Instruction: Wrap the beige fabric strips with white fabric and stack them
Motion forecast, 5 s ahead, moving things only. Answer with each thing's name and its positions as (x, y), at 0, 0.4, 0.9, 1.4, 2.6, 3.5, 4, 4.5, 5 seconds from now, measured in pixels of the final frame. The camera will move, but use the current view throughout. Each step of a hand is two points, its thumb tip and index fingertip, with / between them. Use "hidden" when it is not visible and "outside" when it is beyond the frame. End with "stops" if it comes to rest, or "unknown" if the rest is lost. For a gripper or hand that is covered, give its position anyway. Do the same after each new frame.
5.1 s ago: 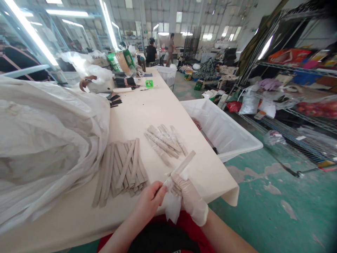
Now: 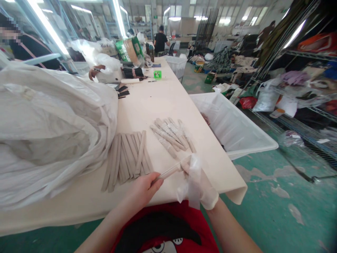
bunch of white translucent wrappers: (193, 181) (176, 192) (191, 179) (194, 171) hidden (199, 174) (187, 190) (188, 183) (193, 180)
beige fabric strip: (168, 173) (178, 161) (180, 163) (176, 133) hidden hidden hidden hidden hidden
beige fabric strip: (141, 153) (141, 153) (141, 153) (141, 153) (143, 145) (173, 171) (178, 171) (181, 171) (175, 157)
left hand: (162, 181)/(160, 186) (162, 177)/(163, 166) (170, 177)/(167, 187) (178, 140)/(180, 145) (142, 154)/(143, 152) (156, 183)/(155, 191) (167, 181)/(167, 170) (169, 181)/(167, 186) (175, 161)/(174, 166)
right hand: (181, 163)/(183, 171) (171, 170)/(170, 171) (187, 157)/(181, 159) (197, 152)/(192, 146) unknown

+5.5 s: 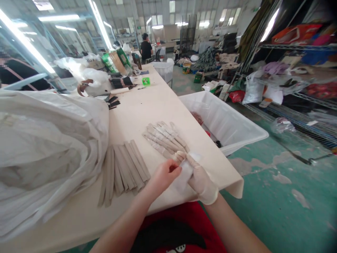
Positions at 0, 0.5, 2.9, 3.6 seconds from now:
bunch of white translucent wrappers: (185, 172) (182, 178) (180, 184) (187, 181)
beige fabric strip: (141, 160) (141, 160) (162, 166) (163, 183)
left hand: (180, 168)/(178, 172) (175, 175)/(174, 180) (164, 175)/(163, 182) (159, 193)/(163, 202)

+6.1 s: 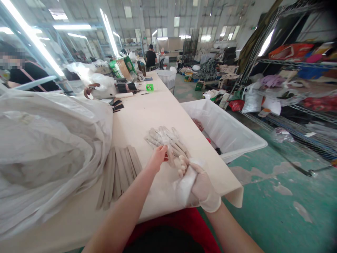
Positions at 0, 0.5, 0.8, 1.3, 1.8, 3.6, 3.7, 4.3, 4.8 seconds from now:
bunch of white translucent wrappers: (187, 183) (185, 179) (174, 198) (183, 195) (188, 187) (182, 192) (179, 193) (181, 191) (188, 188)
beige fabric strip: (137, 163) (137, 163) (137, 163) (134, 167) (167, 170) (172, 178) (175, 172) (178, 175) (169, 165)
left hand: (166, 146)/(169, 152) (177, 173)/(176, 177) (169, 170)/(170, 173) (137, 164)/(135, 160) (155, 178)/(160, 170) (165, 191)/(166, 183) (163, 188)/(164, 181) (171, 189)/(170, 199) (168, 166)/(170, 174)

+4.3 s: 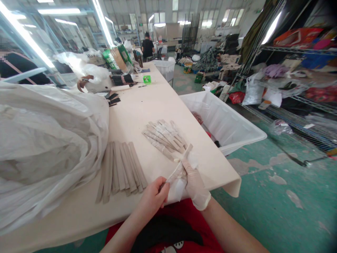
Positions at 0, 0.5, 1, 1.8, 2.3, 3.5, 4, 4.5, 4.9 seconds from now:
bunch of white translucent wrappers: (180, 184) (186, 182) (186, 174) (179, 202) (182, 206) (191, 210) (213, 207) (236, 210) (201, 203)
beige fabric strip: (176, 169) (167, 159) hidden hidden hidden hidden hidden hidden hidden
left hand: (170, 183)/(168, 192) (167, 159)/(168, 168) (182, 164)/(181, 165) (171, 174)/(177, 170) (171, 180)/(176, 167) (173, 163)/(173, 169) (171, 167)/(169, 172) (168, 164)/(167, 169) (185, 168)/(181, 170)
right hand: (183, 159)/(178, 160) (187, 157)/(181, 157) (186, 157)/(180, 153) (168, 187)/(165, 200) (170, 182)/(164, 197) (183, 195)/(170, 195) (196, 181)/(189, 178) (238, 181)/(221, 163) (199, 178)/(198, 177)

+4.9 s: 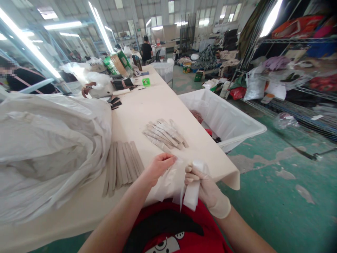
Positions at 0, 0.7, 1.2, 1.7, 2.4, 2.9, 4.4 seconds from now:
bunch of white translucent wrappers: (193, 188) (182, 187) (184, 180) (189, 170) (183, 176) (178, 180) (198, 169)
beige fabric strip: (138, 158) (138, 158) (135, 161) (160, 155) (151, 169) (161, 170) (179, 169)
left hand: (178, 158)/(175, 161) (177, 160)/(177, 161) (140, 154)/(137, 151) (155, 159)/(160, 153) (162, 169)/(165, 160) (167, 170)/(168, 161) (168, 180)/(170, 180)
right hand: (191, 167)/(191, 166) (173, 169)/(176, 171) (183, 157)/(185, 163) (191, 148)/(192, 153) unknown

